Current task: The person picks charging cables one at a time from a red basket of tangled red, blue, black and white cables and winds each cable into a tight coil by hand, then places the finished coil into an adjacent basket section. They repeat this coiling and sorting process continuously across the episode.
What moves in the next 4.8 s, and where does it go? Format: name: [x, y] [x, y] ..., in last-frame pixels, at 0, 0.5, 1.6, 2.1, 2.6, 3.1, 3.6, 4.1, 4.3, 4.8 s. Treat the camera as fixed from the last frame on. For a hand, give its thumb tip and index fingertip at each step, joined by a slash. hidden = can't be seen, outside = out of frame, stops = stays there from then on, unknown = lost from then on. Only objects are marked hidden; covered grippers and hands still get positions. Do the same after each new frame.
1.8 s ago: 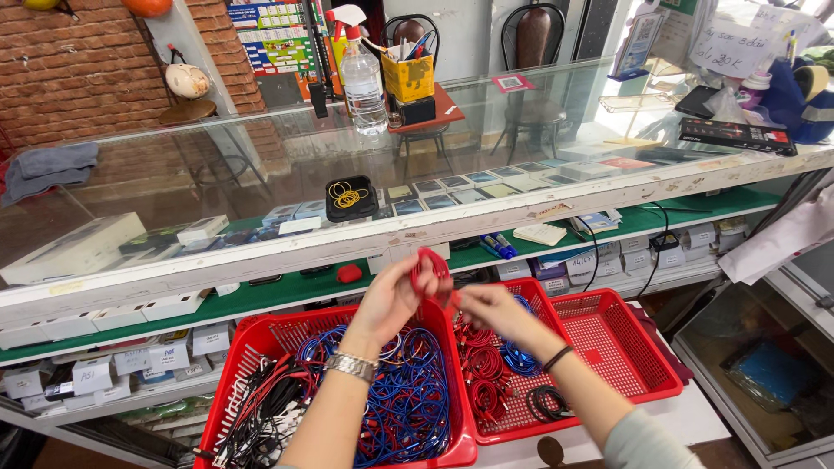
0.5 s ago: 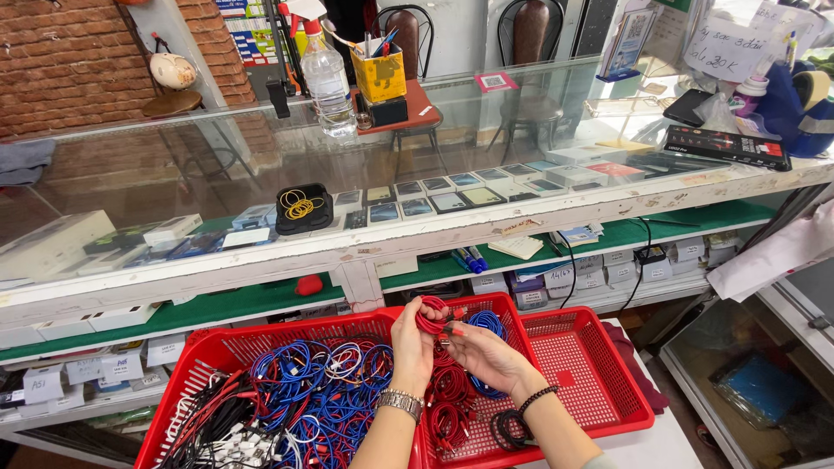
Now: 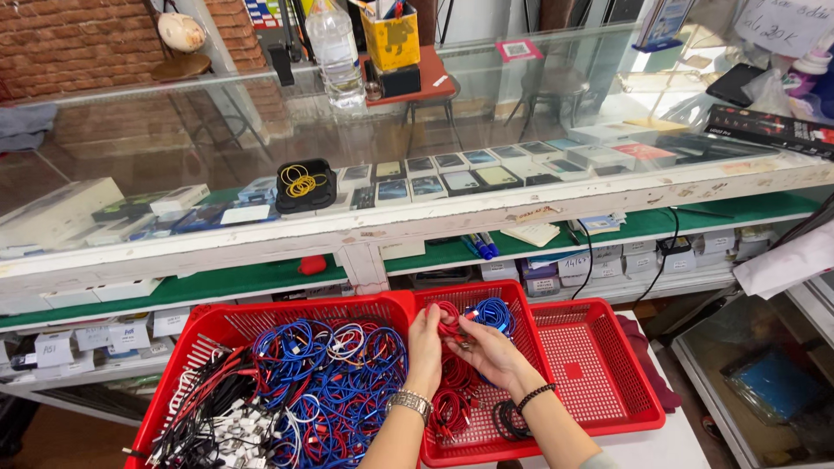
blue charging cable: hidden hidden hidden [375, 324] [342, 319] [336, 278] [346, 305] [374, 263] [348, 252] [332, 304]
left hand: [434, 302]/[446, 312] [438, 370]/[434, 369] [326, 372]/[325, 367] [345, 360]/[344, 361] [341, 288]/[356, 285] [274, 310]/[285, 315] [341, 325]/[336, 300] [321, 344]/[320, 343] [322, 340]/[310, 328] [273, 302]/[291, 305]
right hand: [462, 317]/[449, 321] [441, 349]/[450, 338] [354, 349]/[360, 357] [396, 252]/[389, 265] [333, 341]/[326, 349] [375, 271]/[360, 280] [357, 296]/[348, 309] [402, 225]/[392, 238] [369, 245]/[356, 255] [375, 309]/[376, 332]

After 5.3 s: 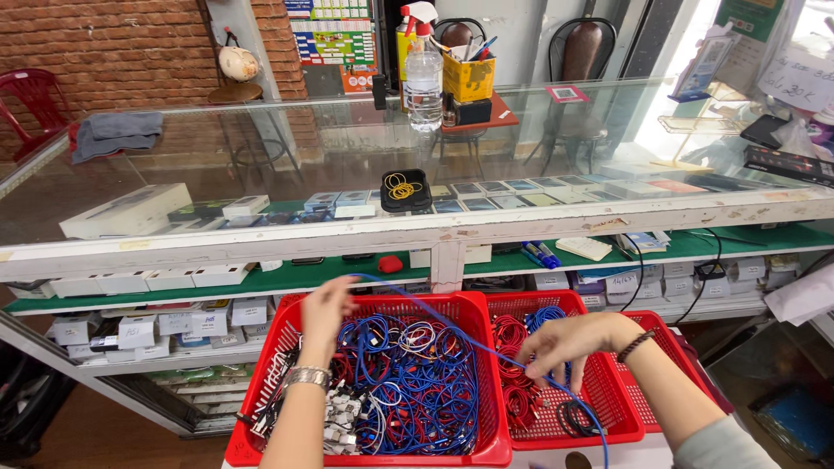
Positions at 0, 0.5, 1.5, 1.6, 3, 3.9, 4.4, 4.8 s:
blue charging cable: [463, 335] [439, 307] [448, 277] [414, 289] [446, 316] [425, 303] [410, 292] [424, 307]
left hand: [347, 277]/[355, 276] [390, 325]/[386, 337] [413, 292]/[428, 311] [408, 269]/[426, 272] [445, 307]/[457, 329] [428, 295]/[434, 309] [426, 291]/[427, 305] [415, 282]/[435, 294]
right hand: [526, 369]/[523, 360] [499, 299]/[501, 304] [511, 255]/[503, 264] [461, 309]/[454, 317] [508, 268]/[498, 280] [438, 325]/[430, 339] [427, 354]/[421, 371] [439, 355]/[425, 365]

